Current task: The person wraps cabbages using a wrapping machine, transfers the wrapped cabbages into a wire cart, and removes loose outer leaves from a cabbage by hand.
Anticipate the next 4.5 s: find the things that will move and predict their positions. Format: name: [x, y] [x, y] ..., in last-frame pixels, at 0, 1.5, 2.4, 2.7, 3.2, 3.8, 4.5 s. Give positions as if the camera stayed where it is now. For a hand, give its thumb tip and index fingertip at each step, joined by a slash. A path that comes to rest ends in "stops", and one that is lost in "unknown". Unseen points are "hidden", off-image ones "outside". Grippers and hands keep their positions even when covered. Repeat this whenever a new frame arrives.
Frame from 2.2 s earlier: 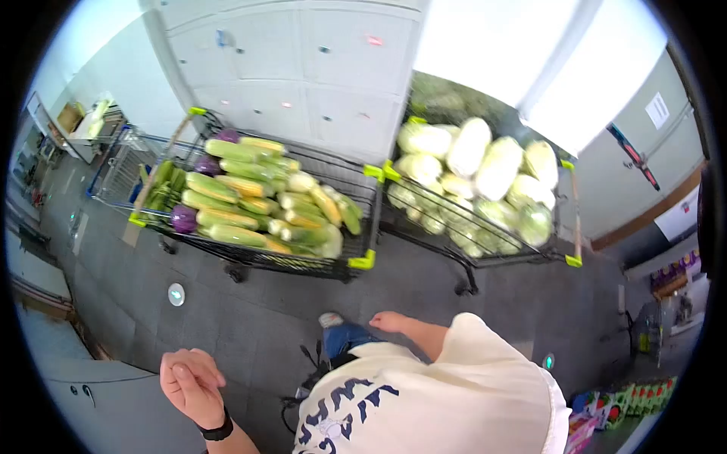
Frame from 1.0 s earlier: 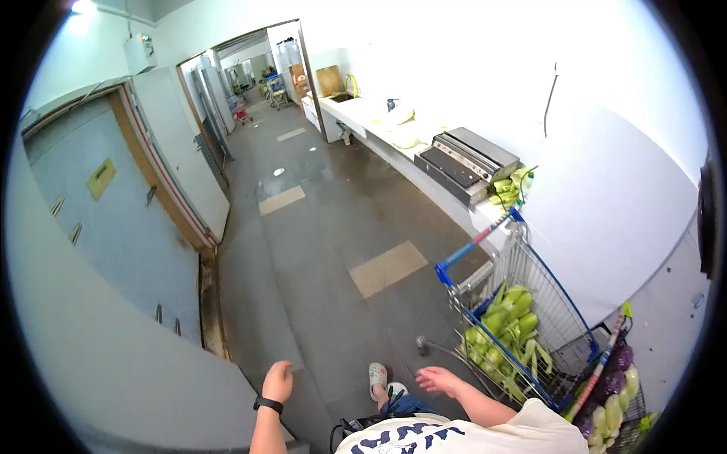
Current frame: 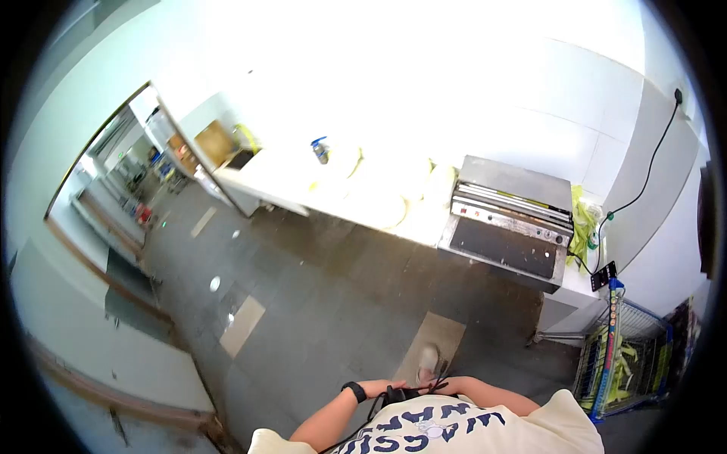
large napa cabbage: [411, 179] [394, 153] [491, 142] [515, 155] [514, 154] [514, 165] [515, 167]
left hand: [403, 382]/[409, 389] [393, 165]/[398, 172] [460, 141]/[467, 141] [492, 149]/[492, 157] [492, 147]/[487, 159] [495, 155]/[483, 167] [494, 154]/[486, 156]
right hand: [421, 395]/[412, 391] [394, 177]/[411, 177] [504, 174]/[529, 169] [533, 168]/[551, 160] [529, 166]/[539, 159] [531, 176]/[540, 169] [532, 172]/[538, 167]

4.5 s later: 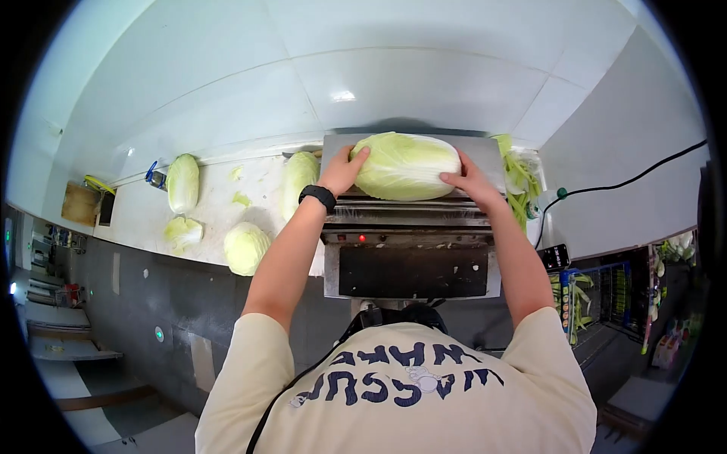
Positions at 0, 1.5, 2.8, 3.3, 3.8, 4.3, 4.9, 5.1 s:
clear plastic wrap sheet: hidden [406, 213] [404, 221] [402, 252] [400, 275] [407, 172] [406, 144] [404, 158]
left hand: [365, 148]/[352, 145] [336, 213]/[336, 211] [331, 227]/[332, 224] [322, 270]/[322, 266] [293, 284]/[293, 280] [276, 130]/[274, 132] [333, 94]/[329, 97] [336, 118]/[332, 120]
right hand: [441, 174]/[447, 148] [474, 218]/[473, 217] [476, 229]/[476, 226] [483, 269]/[484, 265] [510, 298]/[512, 293] [536, 137]/[537, 139] [466, 107]/[470, 109] [457, 123]/[464, 124]

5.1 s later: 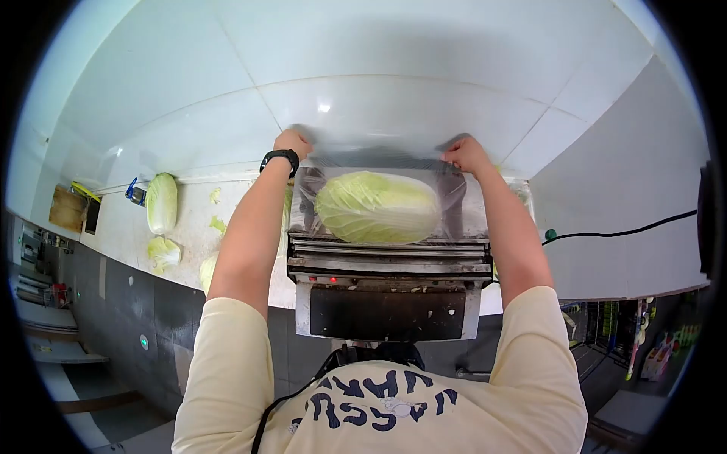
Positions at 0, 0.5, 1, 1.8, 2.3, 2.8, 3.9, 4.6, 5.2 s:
large napa cabbage: [378, 208] [378, 208] [378, 208] [378, 213] [380, 214] [381, 236] [384, 313] [376, 325] [373, 332]
clear plastic wrap sheet: [381, 195] [378, 206] [377, 209] [379, 212] [380, 213] [380, 235] [383, 304] [374, 324] [376, 327]
left hand: [309, 148]/[305, 150] [304, 189]/[303, 191] [290, 208]/[287, 210] [344, 174]/[345, 185] [348, 238]/[335, 180] [347, 258]/[329, 199] [347, 342]/[328, 283] [343, 352]/[326, 298] [284, 369]/[274, 310]
right hand: [441, 157]/[448, 158] [442, 188]/[450, 187] [465, 212]/[475, 216] [423, 186]/[417, 183] [417, 245]/[422, 182] [411, 262]/[430, 204] [407, 344]/[425, 288] [401, 351]/[417, 299] [432, 359]/[412, 325]

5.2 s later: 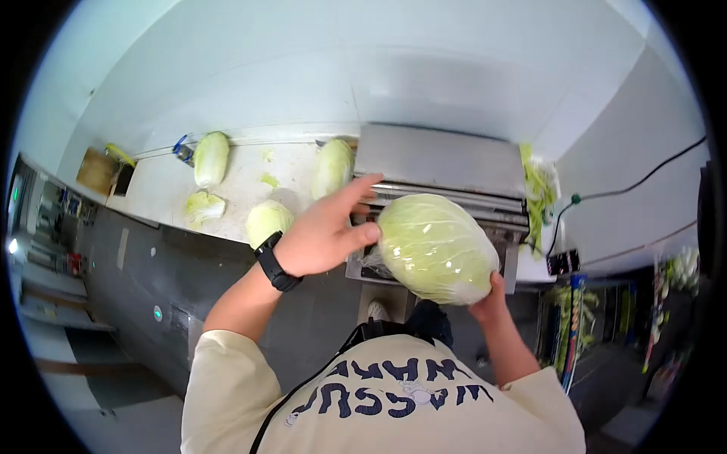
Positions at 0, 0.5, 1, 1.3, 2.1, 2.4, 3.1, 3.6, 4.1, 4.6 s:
large napa cabbage: [437, 249] [478, 248] [484, 256] [476, 267] [474, 260] [469, 284] [460, 302] [499, 226] [506, 254] [526, 263]
clear plastic wrap sheet: [437, 249] [484, 268] [502, 285] [483, 292] [469, 265] [469, 287] [460, 302] [496, 233] [500, 267] [521, 291]
left hand: [377, 237]/[375, 183] [446, 298]/[434, 298] [469, 373]/[447, 367] [433, 277]/[423, 279] [337, 360]/[334, 284] [468, 330]/[412, 209] [416, 310]/[447, 277] [428, 370]/[400, 225] [485, 288]/[465, 220] [486, 330]/[475, 320]
right hand: [491, 274]/[467, 253] [531, 270]/[489, 252] [532, 278]/[495, 260] [528, 286]/[481, 268] [520, 287]/[476, 261] [517, 294]/[476, 262] [513, 304]/[474, 271] [546, 277]/[498, 248] [551, 276]/[520, 240] [544, 288]/[516, 252]

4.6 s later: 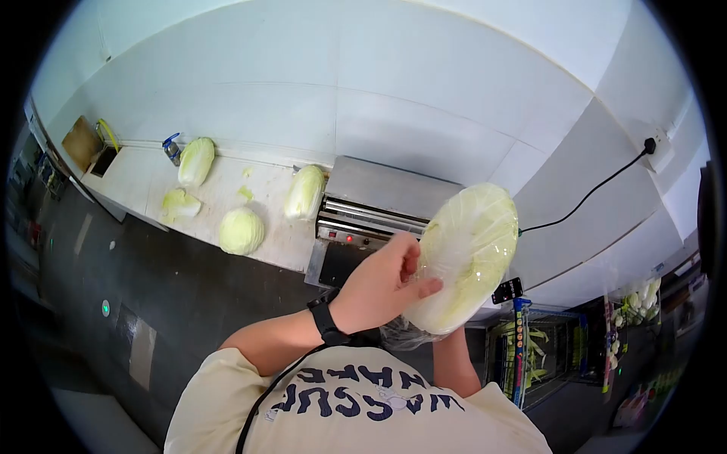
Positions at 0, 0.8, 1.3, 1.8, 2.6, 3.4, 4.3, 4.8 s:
large napa cabbage: [463, 259] [461, 256] [459, 245] [447, 249] [473, 217] [461, 222] [447, 202] [409, 187]
clear plastic wrap sheet: [458, 267] [451, 265] [456, 252] [441, 259] [467, 230] [460, 227] [445, 206] [408, 189]
left hand: [429, 276]/[420, 269] [413, 266]/[407, 272] [450, 243]/[442, 183] [427, 190]/[435, 175] [396, 259]/[397, 267] [419, 247]/[433, 181] [426, 302]/[446, 295] [388, 292]/[415, 282]
right hand: [481, 279]/[455, 250] [465, 276]/[440, 250] [461, 263]/[438, 237] [457, 259]/[435, 232] [478, 229]/[453, 199] [483, 229]/[451, 198] [480, 222]/[450, 194] [446, 216]/[414, 190]

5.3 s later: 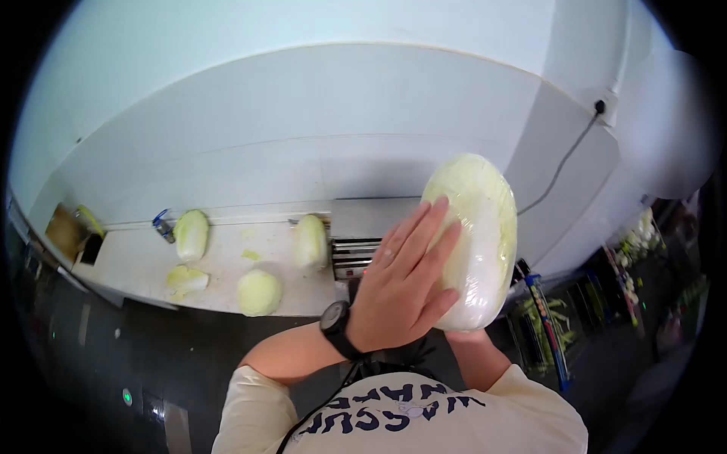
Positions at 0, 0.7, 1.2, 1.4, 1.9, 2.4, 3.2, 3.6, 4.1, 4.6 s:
large napa cabbage: [470, 242] [556, 373] [632, 417] [646, 407] hidden hidden [686, 278] [680, 248] [662, 218] [660, 201]
clear plastic wrap sheet: [470, 242] [556, 373] [632, 417] [646, 407] hidden hidden [686, 278] [680, 248] [662, 218] [660, 201]
left hand: [441, 285]/[449, 228] [533, 349]/[548, 349] unknown
right hand: [474, 253]/[442, 231] [571, 400]/[567, 375] [604, 445]/[609, 436] [622, 433]/[630, 421] unknown

